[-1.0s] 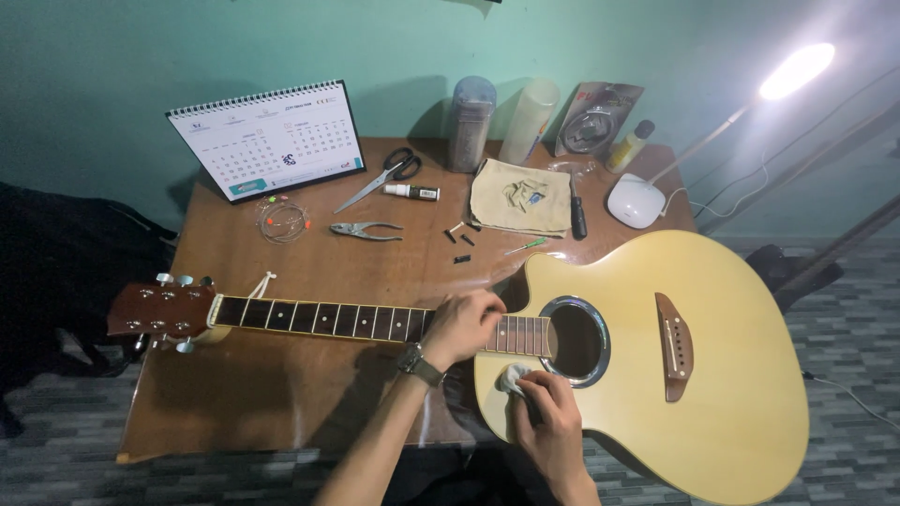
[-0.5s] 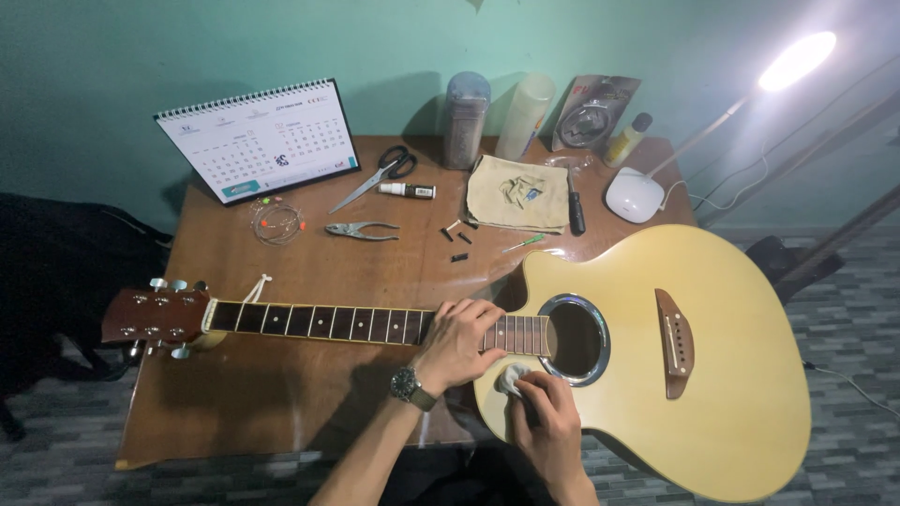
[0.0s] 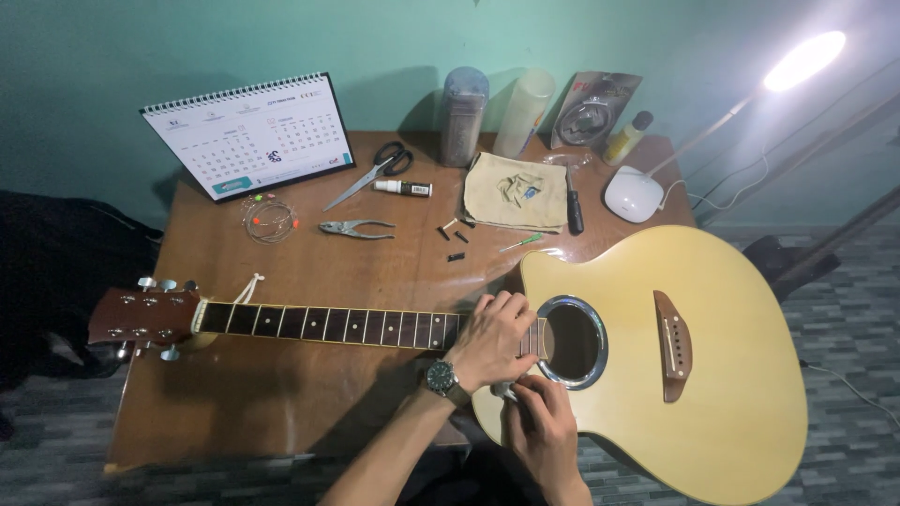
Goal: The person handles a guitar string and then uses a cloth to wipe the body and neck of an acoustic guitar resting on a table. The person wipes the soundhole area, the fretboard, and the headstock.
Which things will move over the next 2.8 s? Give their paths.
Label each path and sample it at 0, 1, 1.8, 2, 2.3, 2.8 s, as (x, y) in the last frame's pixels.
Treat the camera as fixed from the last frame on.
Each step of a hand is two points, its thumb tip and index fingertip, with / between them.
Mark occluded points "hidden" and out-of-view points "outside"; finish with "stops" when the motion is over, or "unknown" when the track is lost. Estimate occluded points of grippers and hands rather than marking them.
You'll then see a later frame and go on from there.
left hand: (535, 357)/(529, 325) (549, 363)/(546, 318) (537, 349)/(547, 346) (497, 359)/(479, 312) (401, 351)/(379, 307) (352, 349)/(337, 304)

